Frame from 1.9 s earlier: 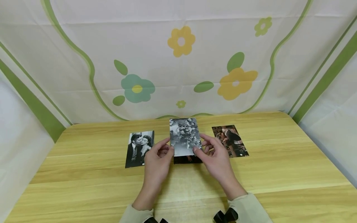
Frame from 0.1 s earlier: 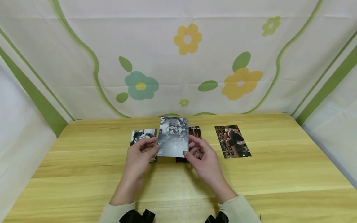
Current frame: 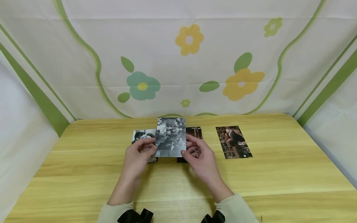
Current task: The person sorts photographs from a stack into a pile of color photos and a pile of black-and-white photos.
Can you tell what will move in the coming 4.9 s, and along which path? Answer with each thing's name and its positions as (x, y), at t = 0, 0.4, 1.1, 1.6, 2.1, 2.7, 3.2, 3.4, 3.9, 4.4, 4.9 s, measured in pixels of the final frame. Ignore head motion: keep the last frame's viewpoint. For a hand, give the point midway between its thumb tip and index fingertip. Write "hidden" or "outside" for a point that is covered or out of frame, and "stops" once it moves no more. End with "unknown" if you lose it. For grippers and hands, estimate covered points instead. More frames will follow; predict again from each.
black-and-white crowd photo: (171, 138) (152, 139) (143, 145) stops
color photo of two seated people: (192, 137) (192, 137) (192, 137) (192, 137) (192, 137) (192, 137) (192, 137) (192, 137) (191, 145) stops
left hand: (155, 145) (136, 145) (128, 153) (130, 146) (163, 145) (176, 150) (180, 155) (181, 154) (181, 154) (180, 153) (180, 151)
right hand: (183, 145) (163, 147) (153, 151) (156, 154) (191, 148) (206, 145) (206, 146) (204, 147) (201, 149) (201, 149) (202, 146)

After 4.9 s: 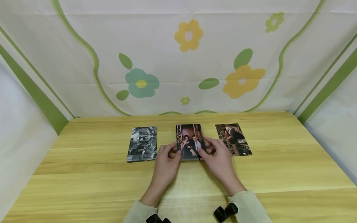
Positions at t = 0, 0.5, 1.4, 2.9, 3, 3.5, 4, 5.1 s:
color photo of two seated people: (190, 141) (190, 135) (234, 132) (233, 139) stops
left hand: (179, 149) (176, 144) (225, 140) (226, 146) (226, 146) (210, 144) (175, 145) (176, 152)
right hand: (201, 144) (201, 138) (248, 130) (246, 140) (246, 140) (249, 134) (224, 133) (206, 145)

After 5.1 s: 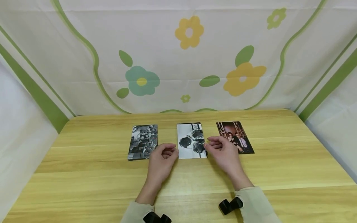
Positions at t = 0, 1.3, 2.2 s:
black-and-white photo of two people against white: (191, 141) (191, 140) (190, 133)

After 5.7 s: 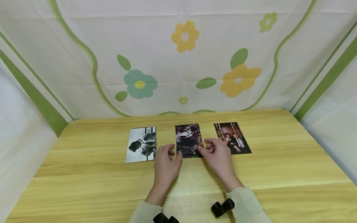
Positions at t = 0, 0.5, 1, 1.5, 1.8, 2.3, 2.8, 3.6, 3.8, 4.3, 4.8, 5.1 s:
purple-toned color photo: (189, 140) (190, 140) (191, 139) (190, 135) (189, 130) (217, 130) (234, 129) (232, 139) (233, 138) (232, 138) (231, 139) (229, 136)
left hand: (178, 151) (179, 150) (180, 150) (178, 145) (176, 141) (209, 138) (228, 136) (226, 145) (225, 145) (224, 145) (223, 144) (206, 141)
right hand: (202, 145) (199, 146) (200, 145) (200, 139) (200, 135) (231, 131) (249, 130) (246, 140) (243, 140) (244, 140) (242, 138) (226, 135)

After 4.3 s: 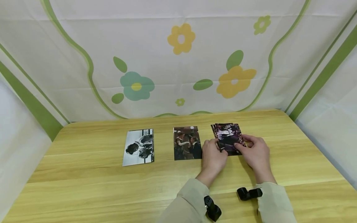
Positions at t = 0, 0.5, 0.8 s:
left hand: (222, 146) (220, 145) (203, 142)
right hand: (241, 141) (240, 138) (224, 136)

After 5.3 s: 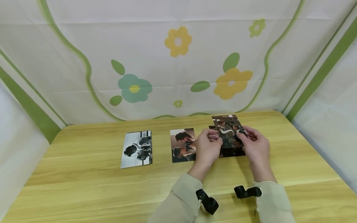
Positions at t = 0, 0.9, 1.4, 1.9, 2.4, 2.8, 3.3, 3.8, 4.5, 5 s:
dark brown color photo of two people: (229, 131) (229, 133) (227, 140) stops
left hand: (222, 136) (222, 140) (220, 145) (219, 146) (211, 145) (177, 149) (170, 152) (172, 152) stops
right hand: (242, 130) (243, 132) (239, 139) (238, 140) (227, 134) (201, 142) (198, 144) (196, 146) (194, 147) (192, 148)

